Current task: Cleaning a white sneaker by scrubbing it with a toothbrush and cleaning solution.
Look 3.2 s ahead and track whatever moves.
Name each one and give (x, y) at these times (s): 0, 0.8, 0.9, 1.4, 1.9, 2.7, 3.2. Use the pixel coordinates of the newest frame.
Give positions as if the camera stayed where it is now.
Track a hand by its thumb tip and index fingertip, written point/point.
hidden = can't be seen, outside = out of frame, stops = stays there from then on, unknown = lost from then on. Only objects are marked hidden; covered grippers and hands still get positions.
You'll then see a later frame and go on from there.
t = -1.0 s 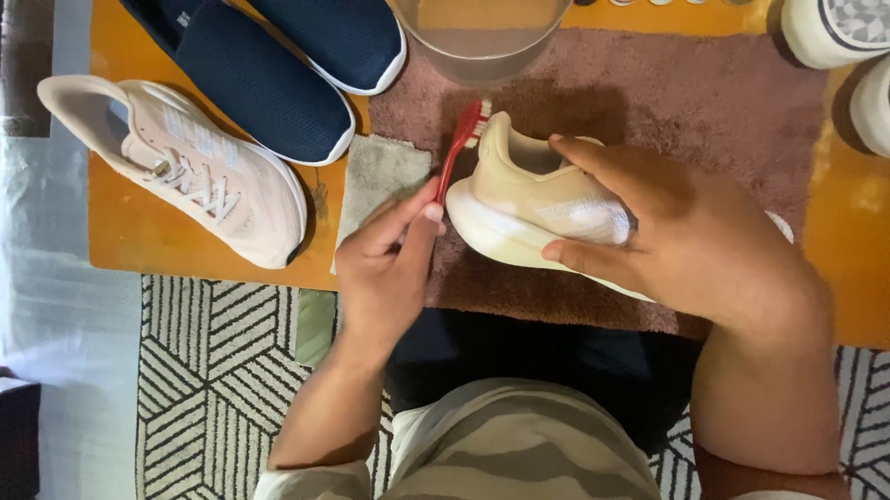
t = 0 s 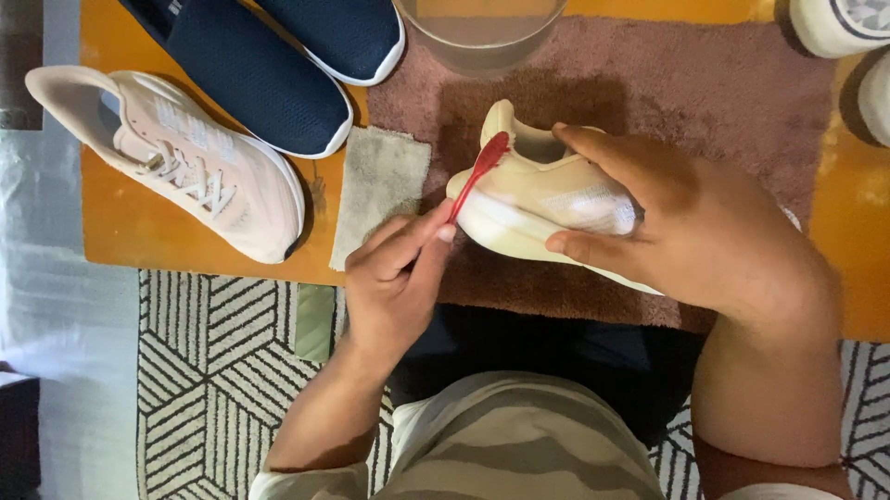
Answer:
red toothbrush: (469, 182) (442, 175) (452, 184) (485, 220) (442, 210) (406, 220) (412, 230)
wet cream-white sneaker: (595, 208) (594, 208) (593, 208) (594, 206) (592, 210) (587, 248) (580, 266)
left hand: (450, 233)/(450, 205) (433, 228)/(429, 198) (436, 239)/(429, 212) (454, 260)/(454, 231) (413, 251)/(414, 226) (390, 272)/(389, 238) (398, 289)/(397, 249)
right hand: (562, 244)/(565, 129) (563, 244)/(565, 128) (564, 244)/(565, 127) (565, 243)/(564, 125) (563, 246)/(565, 128) (538, 305)/(565, 190) (489, 287)/(482, 198)

